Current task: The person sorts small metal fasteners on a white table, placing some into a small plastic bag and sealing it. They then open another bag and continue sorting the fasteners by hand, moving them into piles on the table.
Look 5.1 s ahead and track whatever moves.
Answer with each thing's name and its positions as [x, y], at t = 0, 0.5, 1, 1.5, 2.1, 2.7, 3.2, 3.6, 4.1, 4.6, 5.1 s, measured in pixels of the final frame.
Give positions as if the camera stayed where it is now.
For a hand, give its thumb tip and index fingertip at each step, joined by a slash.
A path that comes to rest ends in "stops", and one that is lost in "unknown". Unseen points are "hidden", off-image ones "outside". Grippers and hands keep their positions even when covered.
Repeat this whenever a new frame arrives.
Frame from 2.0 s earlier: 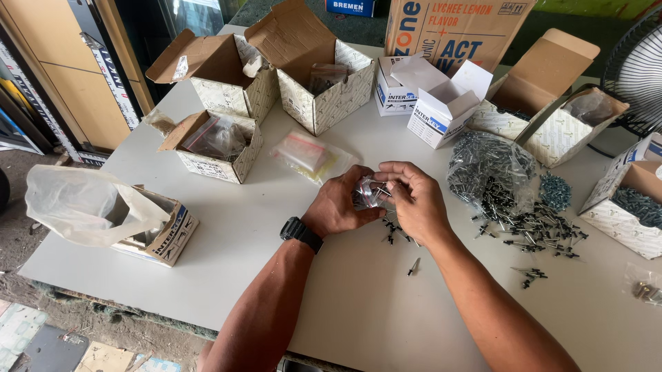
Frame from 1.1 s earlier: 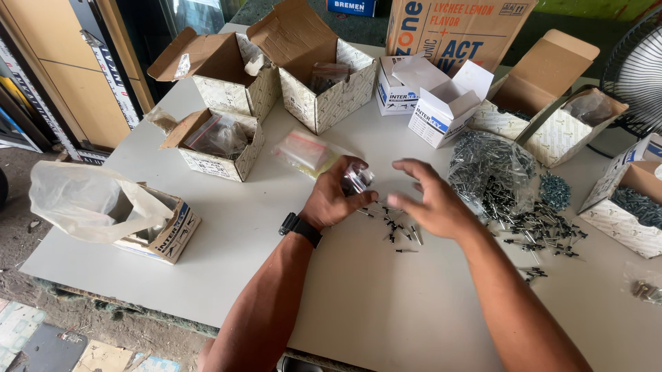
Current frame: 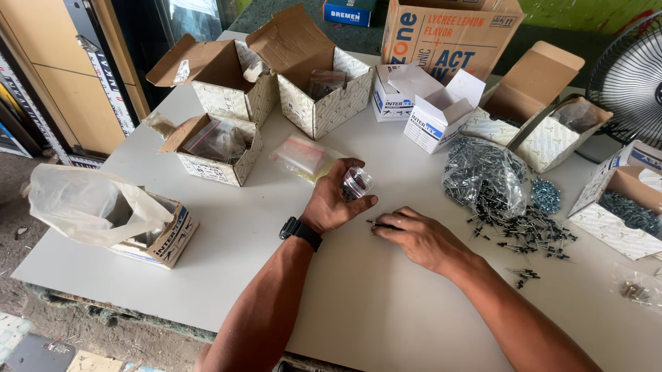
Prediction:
small clear zip bag of rivets: [355, 184] [361, 188] [369, 199] [370, 199] [362, 189] [349, 178] [365, 190] [367, 192] [367, 196] [367, 193] [363, 189]
small bunch of black-headed rivets: [381, 224] [399, 215] [388, 195] [382, 195] hidden hidden hidden hidden hidden hidden hidden
small bunch of black-headed rivets: hidden [408, 244] [408, 244] [408, 244] [408, 244] [400, 234] [394, 226] [409, 214] [386, 189] hidden hidden
few black-headed rivets: hidden hidden hidden hidden hidden hidden hidden [420, 242] [420, 242] [420, 242] [399, 228]
left hand: [377, 201]/[361, 167] [381, 208]/[370, 175] [386, 220]/[378, 183] [387, 220]/[379, 185] [383, 206]/[372, 177] [373, 190]/[357, 167] [383, 209]/[372, 176] [384, 212]/[376, 178] [386, 215]/[380, 181] [385, 214]/[376, 181] [382, 209]/[371, 178]
right hand: [390, 233]/[376, 233] [395, 212]/[391, 205] [382, 190]/[381, 181] [389, 190]/[386, 179] [399, 208]/[410, 171] [377, 208]/[371, 202] [405, 233]/[394, 230] [403, 222]/[396, 217] [380, 188]/[379, 178] [406, 196]/[404, 179] [403, 251]/[394, 233]

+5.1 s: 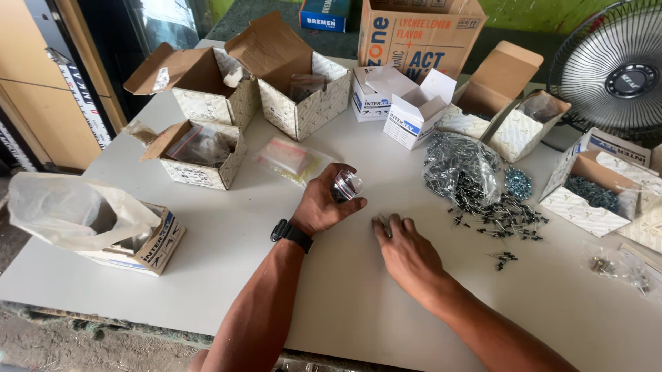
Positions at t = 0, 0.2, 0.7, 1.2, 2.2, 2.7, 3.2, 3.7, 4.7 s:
small clear zip bag of rivets: [346, 186] [345, 185] [351, 190] [349, 189] [348, 187] [342, 193] [377, 193] [379, 199] [375, 195]
few black-headed rivets: [384, 221] [385, 230] [395, 226] [368, 178] [354, 180] hidden hidden hidden hidden
left hand: [366, 204]/[354, 175] [365, 202]/[352, 173] [365, 208]/[354, 174] [365, 208]/[355, 174] [364, 205]/[354, 174] [362, 201]/[348, 162] [372, 183]/[370, 177] [376, 191]/[357, 167] [377, 204]/[372, 190]
right hand: [389, 244]/[379, 227] [402, 252]/[392, 242] [395, 232]/[396, 227] [360, 181]/[366, 173] [357, 180]/[355, 177] [361, 183]/[356, 182] [402, 179]/[401, 168] [383, 192]/[386, 187] [369, 210]/[371, 186]

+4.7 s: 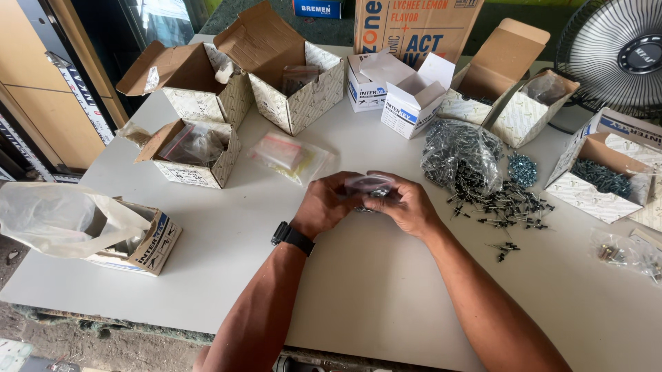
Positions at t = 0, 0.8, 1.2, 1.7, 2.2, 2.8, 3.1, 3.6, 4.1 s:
small clear zip bag of rivets: [370, 189] [381, 178] [373, 186] [371, 186] [371, 187] [372, 190] [376, 196] [378, 192] [379, 198]
left hand: [373, 198]/[368, 184] [378, 209]/[372, 185] [361, 182]/[351, 170] [359, 182]/[350, 172] [368, 191]/[360, 178] [373, 208]/[368, 179] [380, 223]/[380, 193] [381, 222]/[380, 192] [381, 217]/[380, 193]
right hand: [364, 205]/[366, 180] [384, 180]/[388, 172] [382, 182]/[387, 182] [384, 182]/[386, 181] [382, 183]/[385, 182] [373, 173]/[378, 170] [371, 183]/[373, 177] [377, 167]/[380, 163] [373, 184]/[373, 176]

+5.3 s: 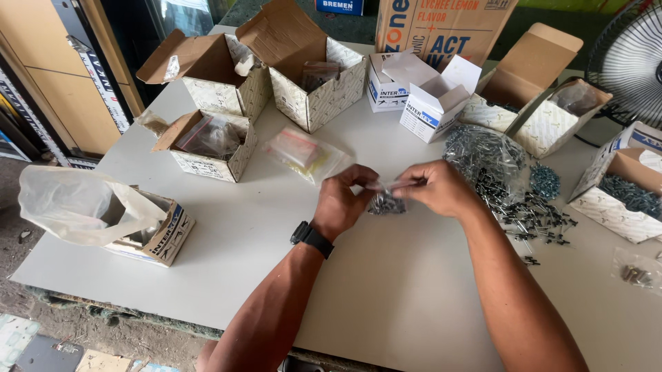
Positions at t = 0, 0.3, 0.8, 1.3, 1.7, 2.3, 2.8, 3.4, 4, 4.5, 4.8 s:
small clear zip bag of rivets: [387, 198] [388, 185] [388, 184] [385, 186] [384, 187] stops
left hand: [377, 187]/[379, 178] [375, 179]/[376, 170] [380, 179]/[378, 173] [380, 181]/[377, 180] [378, 179]/[377, 180] [378, 179]/[376, 181] [375, 177]/[373, 180] [369, 173]/[367, 174] stops
right hand: [396, 194]/[396, 186] [400, 174]/[400, 166] [393, 180]/[391, 169] [388, 180]/[384, 175] [388, 180]/[386, 177] [388, 181]/[387, 181] [394, 178]/[392, 178] [408, 174]/[405, 170] [406, 170]/[405, 171] [385, 177]/[383, 176] [400, 173]/[399, 173]

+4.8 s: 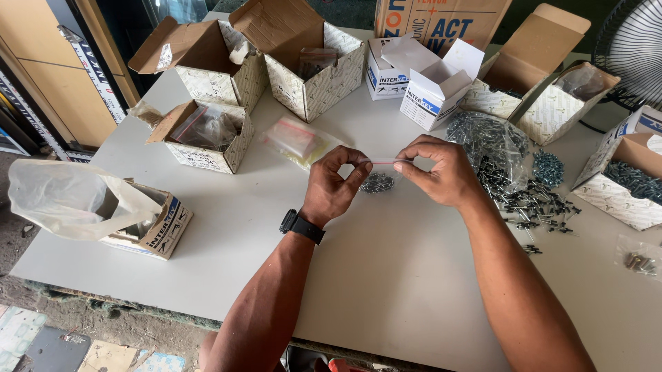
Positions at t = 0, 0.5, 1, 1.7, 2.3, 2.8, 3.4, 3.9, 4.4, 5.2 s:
small clear zip bag of rivets: [380, 178] [379, 180] [376, 184] [377, 180] [378, 177] [378, 181] [378, 183] [383, 188] [379, 192] [375, 203]
left hand: [368, 163]/[365, 164] [367, 165]/[365, 165] [371, 168]/[362, 151] [369, 169]/[368, 159] [371, 178]/[370, 162] [372, 178]/[373, 171] [372, 178]/[375, 179] [379, 186]/[376, 189] [375, 181]/[372, 179] [374, 195]/[372, 189]
right hand: [399, 163]/[399, 162] [404, 163]/[404, 163] [402, 167]/[400, 168] [390, 174]/[393, 146] [380, 178]/[380, 164] [380, 180]/[380, 169] [382, 182]/[380, 174] [386, 190]/[383, 181] [384, 183]/[383, 171] [379, 203]/[376, 192]

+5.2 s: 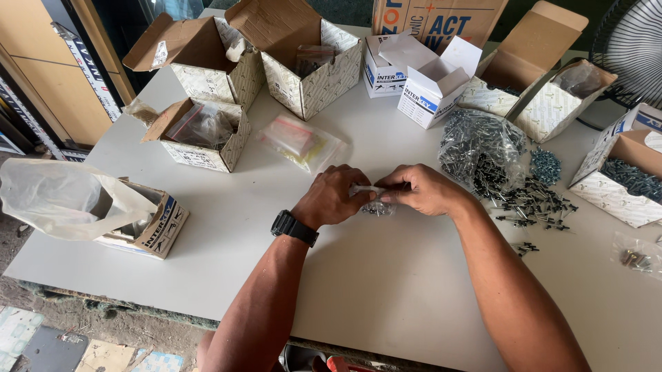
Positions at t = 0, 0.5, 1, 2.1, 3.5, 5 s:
small clear zip bag of rivets: [373, 200] [375, 187] [373, 181] [356, 160] [301, 66] [307, 62]
left hand: [372, 193]/[370, 187] [377, 194]/[372, 175] [364, 187]/[363, 172] [349, 149]/[348, 138] [330, 137]/[337, 141] [304, 153]/[292, 126]
right hand: [377, 201]/[374, 190] [378, 198]/[375, 179] [373, 187]/[369, 172] [359, 161]/[361, 153] [295, 60]/[311, 66] [346, 168]/[334, 159]

